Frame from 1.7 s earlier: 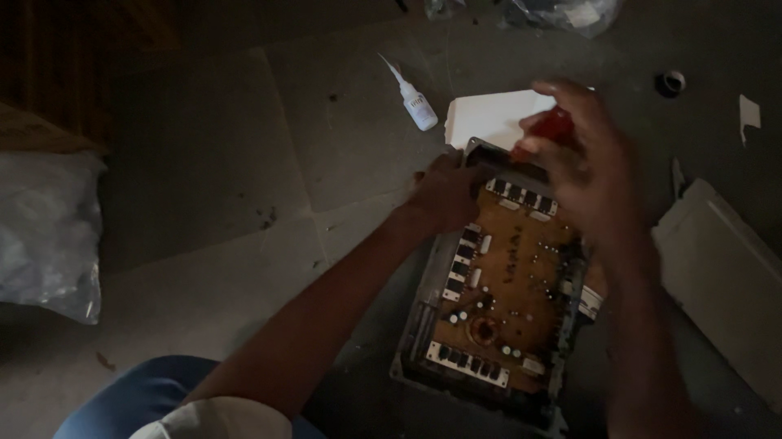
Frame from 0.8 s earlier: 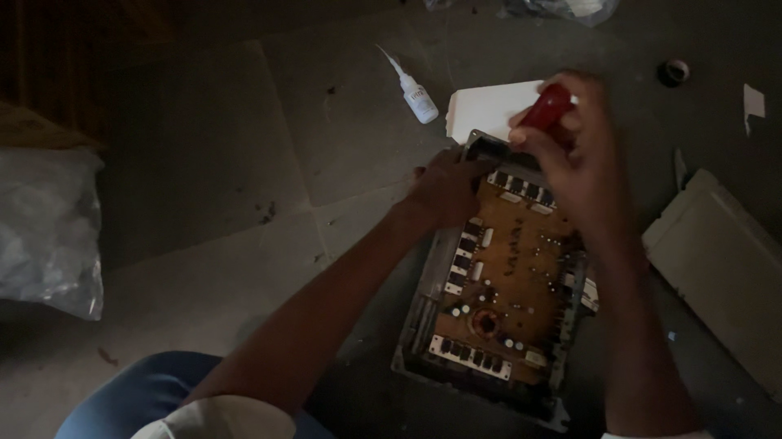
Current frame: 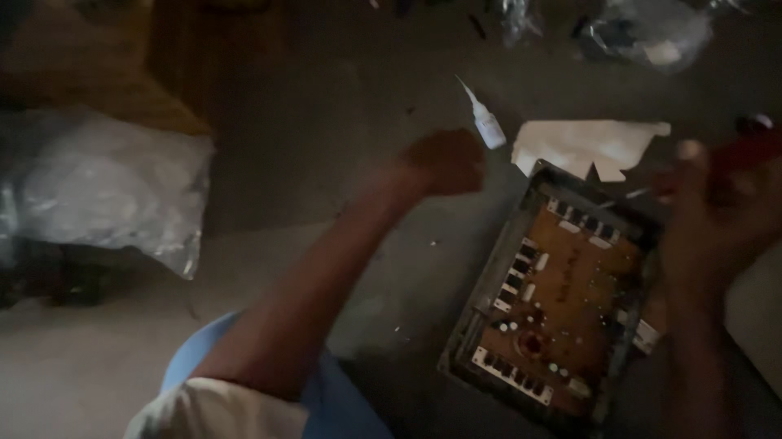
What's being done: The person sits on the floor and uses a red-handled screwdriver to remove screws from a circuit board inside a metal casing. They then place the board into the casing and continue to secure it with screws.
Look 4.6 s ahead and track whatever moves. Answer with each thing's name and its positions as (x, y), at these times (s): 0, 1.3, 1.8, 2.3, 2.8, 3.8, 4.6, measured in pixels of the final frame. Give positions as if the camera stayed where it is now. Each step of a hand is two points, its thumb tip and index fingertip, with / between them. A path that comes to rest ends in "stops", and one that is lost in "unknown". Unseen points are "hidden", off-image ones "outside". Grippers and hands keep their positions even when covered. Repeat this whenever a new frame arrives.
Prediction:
red-handled screwdriver: (709, 168) outside outside (775, 197) (754, 197) outside (748, 203)
left hand: (470, 179)/(460, 177) (438, 142)/(427, 153) (548, 165)/(545, 166) (559, 149)/(573, 164) (563, 153)/(568, 155) (601, 224)/(628, 210) (609, 240)/(629, 226)
right hand: (691, 154)/(712, 157) outside outside outside outside (767, 189)/outside (717, 193)/outside

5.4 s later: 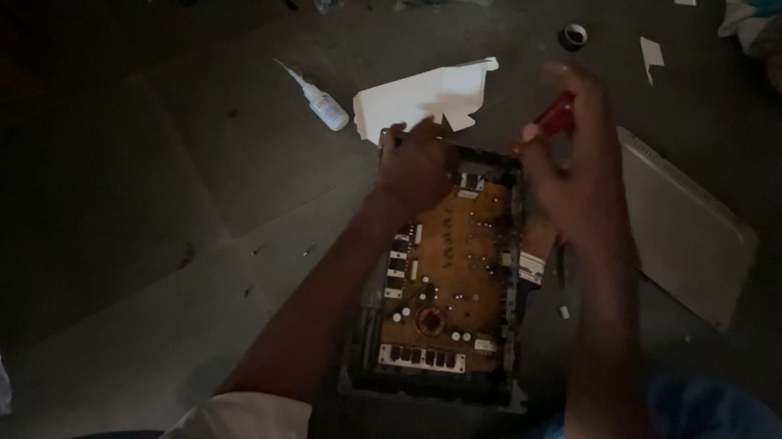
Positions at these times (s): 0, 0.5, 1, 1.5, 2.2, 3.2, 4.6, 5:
left hand: (445, 186)/(452, 164) (429, 176)/(449, 167) (446, 195)/(444, 166) (452, 187)/(445, 149) (456, 183)/(448, 160) (530, 262)/(450, 194) (526, 270)/(444, 202) (524, 267)/(441, 207)
right hand: (516, 133)/(564, 73) (521, 128)/(559, 81) (519, 130)/(552, 76) (535, 127)/(557, 82) (538, 127)/(562, 88) (541, 132)/(560, 91) (499, 102)/(544, 51) (522, 124)/(566, 91)

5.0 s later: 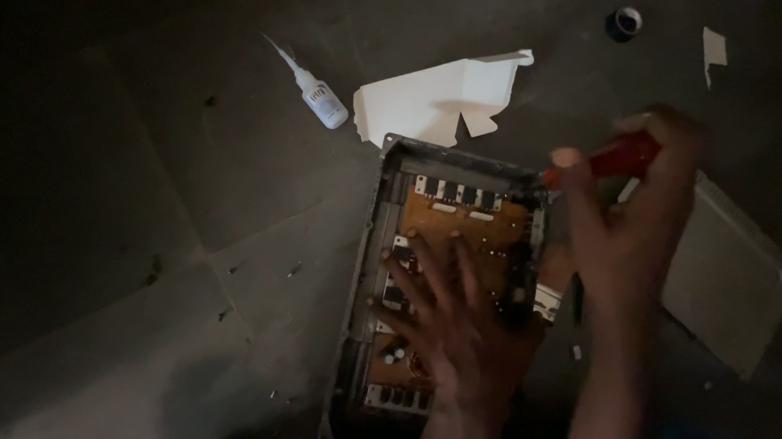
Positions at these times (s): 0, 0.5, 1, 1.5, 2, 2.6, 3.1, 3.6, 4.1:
red-handled screwdriver: (595, 166) (571, 165) (585, 150) (570, 163) (629, 176) (732, 232) (701, 429) outside outside
left hand: (543, 317)/(450, 235) (544, 315)/(450, 231) (545, 316)/(450, 231) (542, 315)/(452, 235) (542, 338)/(451, 252) (94, 264)/(90, 259) (139, 276)/(123, 265) outside/(339, 420) outside/(401, 436)
right hand: (564, 156)/(634, 124) (557, 170)/(605, 116) (555, 155)/(638, 99) (551, 165)/(589, 117) (617, 192)/(655, 171) (553, 234)/(569, 220) outside/(731, 416) outside outside

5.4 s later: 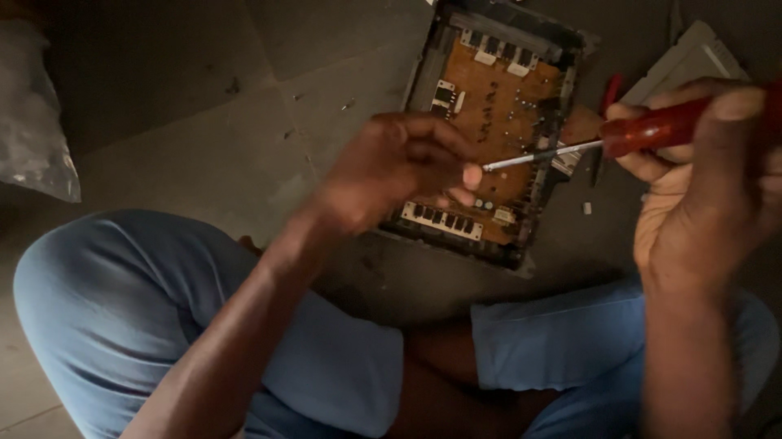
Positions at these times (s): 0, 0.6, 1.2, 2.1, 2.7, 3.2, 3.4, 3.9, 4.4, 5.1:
red-handled screwdriver: (641, 132) (609, 215) (605, 231) (569, 239) (544, 238) (561, 233) (551, 238) (538, 251) (516, 234) (530, 252)
left hand: (472, 172)/(475, 162) (471, 225)/(475, 223) (472, 233)/(464, 229) (479, 228)/(487, 218) (469, 230)/(478, 223) (470, 231)/(474, 225) (472, 229)/(484, 216) (470, 225)/(468, 222) stops
right hand: (717, 115)/(678, 123) (627, 193)/(689, 186) (625, 216)/(680, 201) (558, 232)/(601, 212) (522, 256)/(570, 212) (539, 244)/(596, 211) (529, 254)/(585, 219) (513, 256)/(556, 225) (506, 247)/(526, 202) (524, 261)/(529, 226)

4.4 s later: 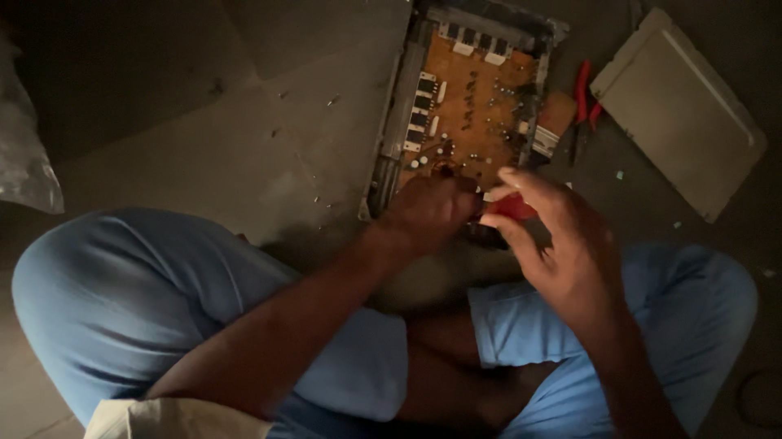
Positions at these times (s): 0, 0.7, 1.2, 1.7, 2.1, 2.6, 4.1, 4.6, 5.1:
red-handled screwdriver: (507, 209) (521, 223) (508, 226) (520, 217) (494, 227) (567, 209) (566, 208) (544, 209) (497, 228)
right hand: (498, 223)/(515, 176) (516, 233)/(519, 198) (527, 237)/(509, 212) (499, 232)/(534, 187) (476, 233)/(498, 208) (544, 211)/(596, 176) (539, 209)/(591, 180) (519, 212)/(564, 185) (472, 240)/(490, 213)

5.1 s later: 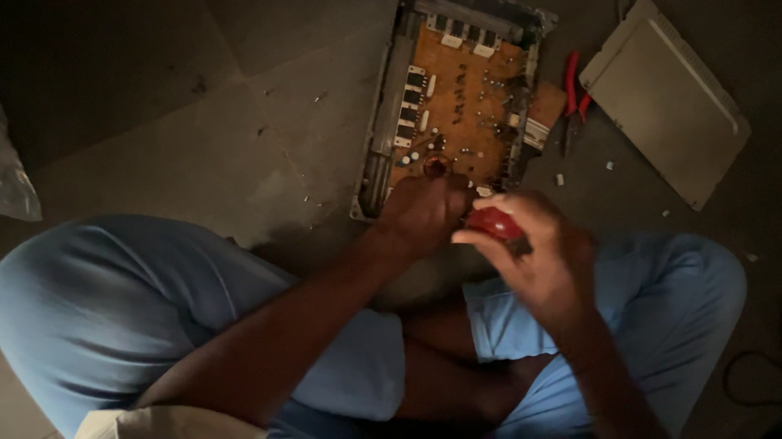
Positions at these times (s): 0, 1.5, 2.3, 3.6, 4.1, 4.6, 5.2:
red-handled screwdriver: (491, 223) (513, 211) (526, 215) (532, 204) (515, 215) (512, 212) (491, 221)
left hand: (462, 211)/(452, 214) (457, 206)/(460, 205) (457, 207)/(457, 205) (452, 206)/(456, 206) (452, 208)/(454, 202) (482, 225)/(488, 209) (478, 226)/(470, 214)
right hand: (467, 236)/(484, 209) (492, 223)/(533, 165) (501, 219)/(544, 176) (502, 215)/(559, 179) (498, 228)/(523, 190) (478, 229)/(521, 197) (494, 231)/(483, 194)

